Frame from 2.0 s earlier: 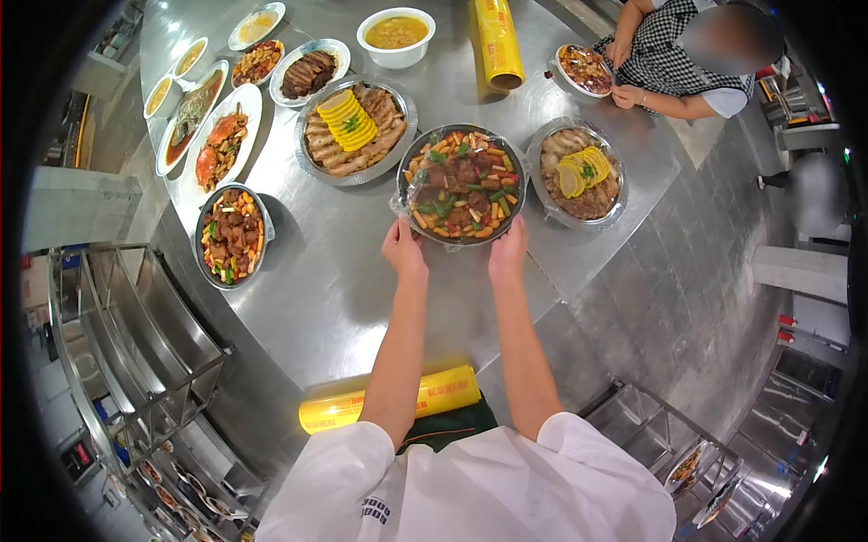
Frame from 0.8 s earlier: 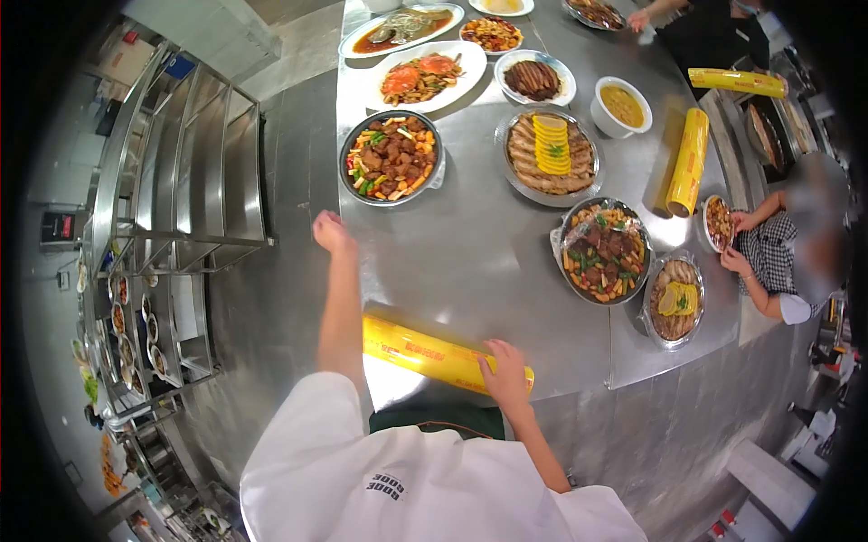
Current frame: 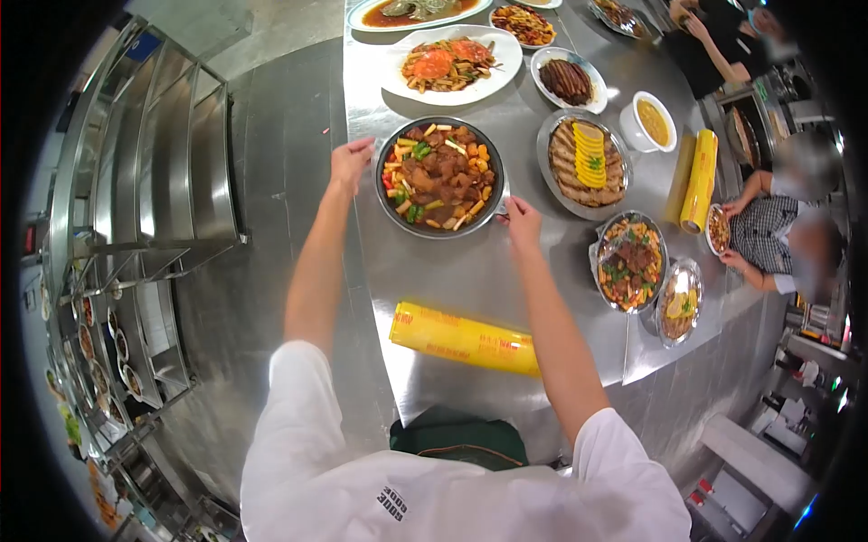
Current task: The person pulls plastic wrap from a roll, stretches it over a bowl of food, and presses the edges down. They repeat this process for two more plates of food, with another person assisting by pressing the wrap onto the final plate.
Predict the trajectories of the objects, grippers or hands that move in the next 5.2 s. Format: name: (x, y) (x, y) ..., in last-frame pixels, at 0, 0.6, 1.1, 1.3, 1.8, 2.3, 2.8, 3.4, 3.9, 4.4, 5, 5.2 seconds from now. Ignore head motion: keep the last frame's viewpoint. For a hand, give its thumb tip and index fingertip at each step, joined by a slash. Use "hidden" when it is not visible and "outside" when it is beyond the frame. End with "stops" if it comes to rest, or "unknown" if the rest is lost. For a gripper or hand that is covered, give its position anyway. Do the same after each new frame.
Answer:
black pan of braised meat and vegetables: (439, 178) (508, 255) (506, 271) (501, 278) (486, 320) (490, 335) (494, 355) stops
yellow roll of plastic wrap: (473, 341) (499, 348) (494, 400) (491, 405) (500, 405) (500, 413) stops
left hand: (373, 148)/(373, 140) (441, 227)/(440, 217) (437, 278)/(434, 262) (431, 299)/(422, 284) (423, 350)/(413, 337) (424, 373)/(416, 359) (463, 438)/(468, 433) (464, 434)/(464, 432) (464, 437)/(462, 433) (462, 442)/(462, 440) (464, 449)/(462, 444) (456, 444)/(452, 441)
right hand: (506, 198)/(503, 196) (511, 377)/(529, 339) (515, 422)/(522, 400) (517, 424)/(520, 403) (533, 414)/(526, 405) (538, 425)/(533, 416) (549, 422)/(547, 416) (482, 441)/(484, 439) (479, 437)/(481, 433) (480, 443)/(479, 438) (497, 448)/(494, 446) (498, 452)/(496, 449)

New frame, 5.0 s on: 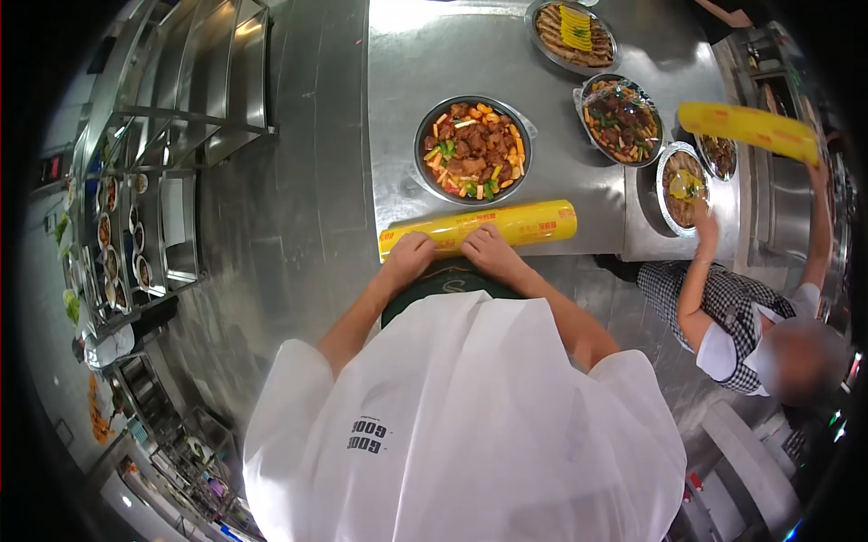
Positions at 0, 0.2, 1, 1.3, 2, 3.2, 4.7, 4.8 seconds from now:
left hand: (435, 257)/(433, 251) (428, 256)/(424, 250) (429, 262)/(429, 257) (430, 264)/(428, 260) (429, 253)/(420, 249) (417, 229)/(403, 230) (378, 335)/(350, 338) (376, 344)/(346, 346)
right hand: (469, 255)/(466, 248) (472, 263)/(469, 257) (489, 258)/(491, 252) (499, 238)/(502, 229) (515, 245)/(518, 236) (539, 238)/(548, 236) (581, 343)/(604, 344) (582, 351)/(608, 353)

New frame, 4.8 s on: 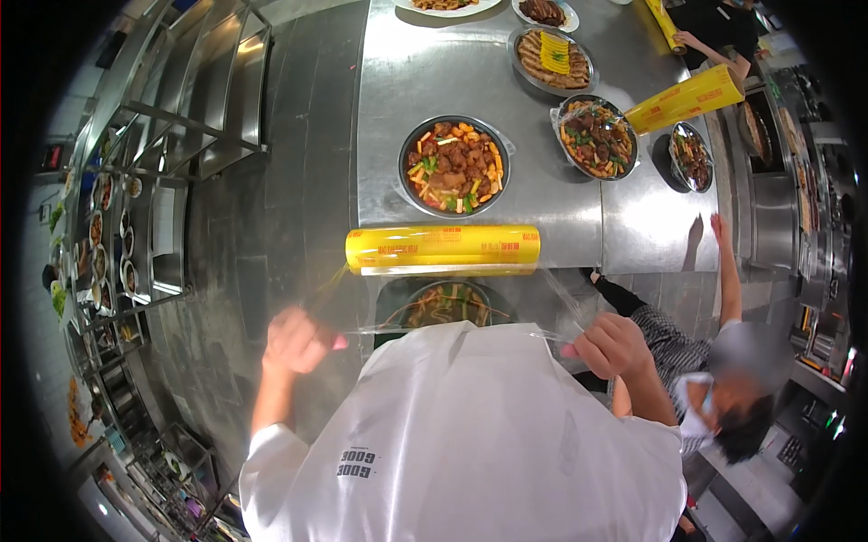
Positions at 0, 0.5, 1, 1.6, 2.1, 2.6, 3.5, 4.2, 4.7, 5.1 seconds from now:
black pan of braised meat and vegetables: (454, 167) (454, 167) (454, 167) (454, 160) (444, 139) stops
yellow roll of plastic wrap: (443, 249) (446, 240) (449, 223) (449, 223) (449, 223) (449, 223) (447, 233) (447, 211) stops
left hand: (349, 338)/(319, 336) (320, 359)/(274, 346) (337, 145)/(313, 158) (444, 203)/(412, 204) (422, 149)/(390, 159) (356, 149)/(325, 162) (314, 409)/(271, 363) (389, 66)/(376, 71) (353, 79)/(345, 74) (392, 139)/(395, 150)
right hand: (561, 347)/(588, 346) (609, 350)/(642, 345) (598, 180)/(611, 167) (483, 217)/(478, 223) (507, 152)/(499, 150) (575, 208)/(555, 166) (638, 327)/(625, 321) (488, 59)/(492, 61) (518, 90)/(519, 84) (516, 154)/(509, 166)

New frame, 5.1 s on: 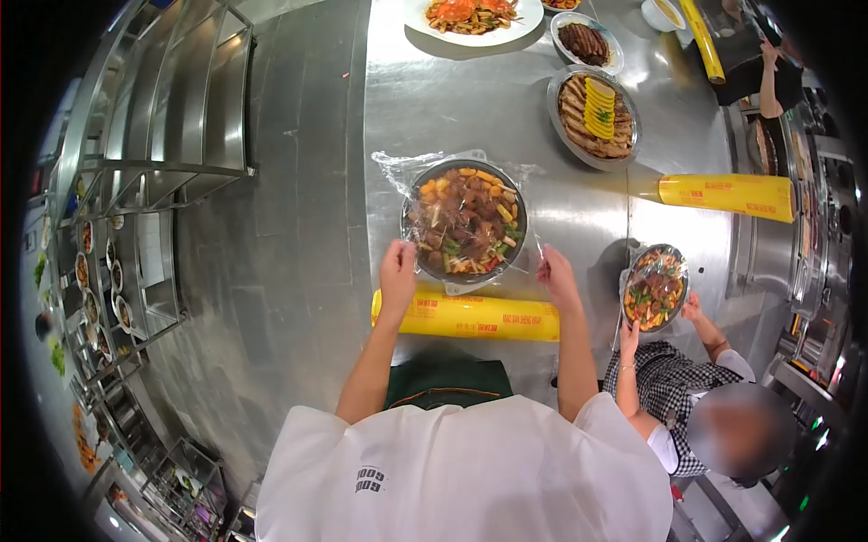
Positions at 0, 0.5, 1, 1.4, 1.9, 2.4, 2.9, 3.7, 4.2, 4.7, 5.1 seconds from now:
yellow roll of plastic wrap: (472, 317) (472, 317) (472, 317) (472, 317) (472, 317) (453, 316) (454, 315) (445, 344) (455, 336) stops
left hand: (410, 244)/(414, 254) (382, 242)/(383, 252) (396, 229)/(394, 234) (399, 230)/(395, 236) (376, 264)/(351, 259) (375, 302)/(373, 305) (374, 307)/(376, 314) (363, 315)/(358, 322) (379, 307)/(383, 308) (374, 325)/(374, 330) (409, 326)/(393, 313)
right hand: (546, 247)/(536, 258) (533, 248)/(533, 256) (525, 244)/(529, 250) (467, 299)/(455, 293) (408, 284)/(398, 278) (375, 291)/(378, 287) (385, 288)/(390, 287) (383, 286)/(385, 285) (375, 309)/(389, 305) (389, 282)/(392, 278) (396, 299)/(397, 292)

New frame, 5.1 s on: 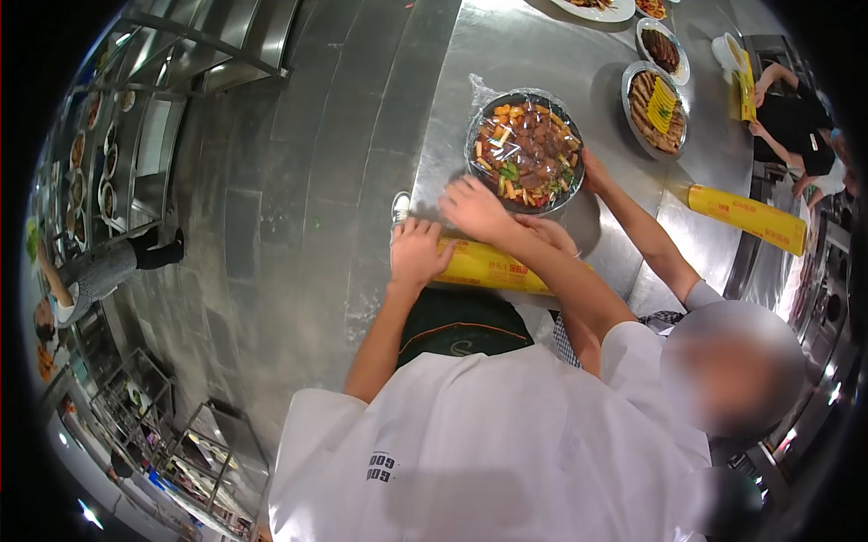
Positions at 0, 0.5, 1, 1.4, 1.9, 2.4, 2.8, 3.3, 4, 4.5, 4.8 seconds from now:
yellow roll of plastic wrap: (491, 268) (486, 277) (469, 289) (459, 297) (460, 318) (467, 314) (468, 329) (466, 321) (404, 341) (351, 371) (408, 317)
left hand: (452, 243)/(438, 226) (446, 300)/(451, 258) (437, 306)/(428, 273) (426, 268)/(421, 271) (437, 319)/(429, 314) (470, 302)/(467, 298) (478, 339)/(473, 318) (500, 343)/(500, 302) (399, 368)/(416, 322) (327, 393)/(345, 346) (395, 341)/(409, 291)
right hand: (446, 211)/(449, 204) (455, 217)/(456, 211) (421, 242)/(433, 237) (427, 256)/(433, 255) (430, 236)/(433, 236) (453, 260)/(467, 258) (451, 240)/(466, 240) (491, 264)/(499, 265) (472, 244)/(482, 243) (465, 232)/(479, 228) (448, 215)/(456, 212)

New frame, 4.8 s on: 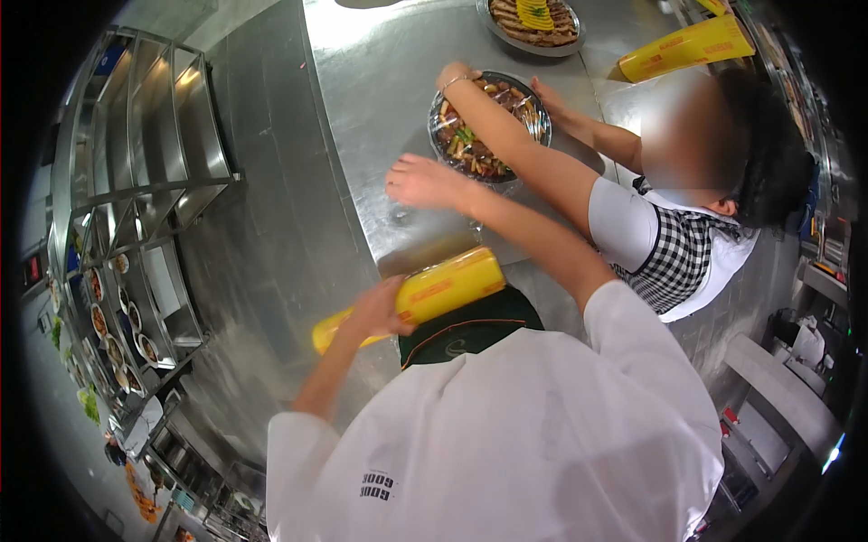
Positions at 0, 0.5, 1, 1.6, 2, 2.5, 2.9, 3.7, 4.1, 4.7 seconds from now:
yellow roll of plastic wrap: (411, 301) (440, 253) (436, 245) (428, 243) (424, 233) (419, 222) (419, 210) (424, 208) (423, 207) (414, 204)
left hand: (412, 328)/(405, 279) (451, 275)/(455, 241) (426, 237)/(424, 230) (364, 230)/(364, 225) (371, 227)/(369, 214) (408, 224)/(410, 215) (398, 226)/(401, 222) (402, 221)/(392, 214) (384, 228)/(375, 223) (368, 241)/(358, 236)
right hand: (396, 197)/(402, 191) (517, 200)/(524, 193) (520, 192)/(527, 188) (461, 236)/(461, 231) (459, 225)/(461, 221) (453, 237)/(455, 232) (455, 231)/(458, 225) (470, 217)/(478, 216) (466, 237)/(472, 233) (462, 246)/(458, 241)

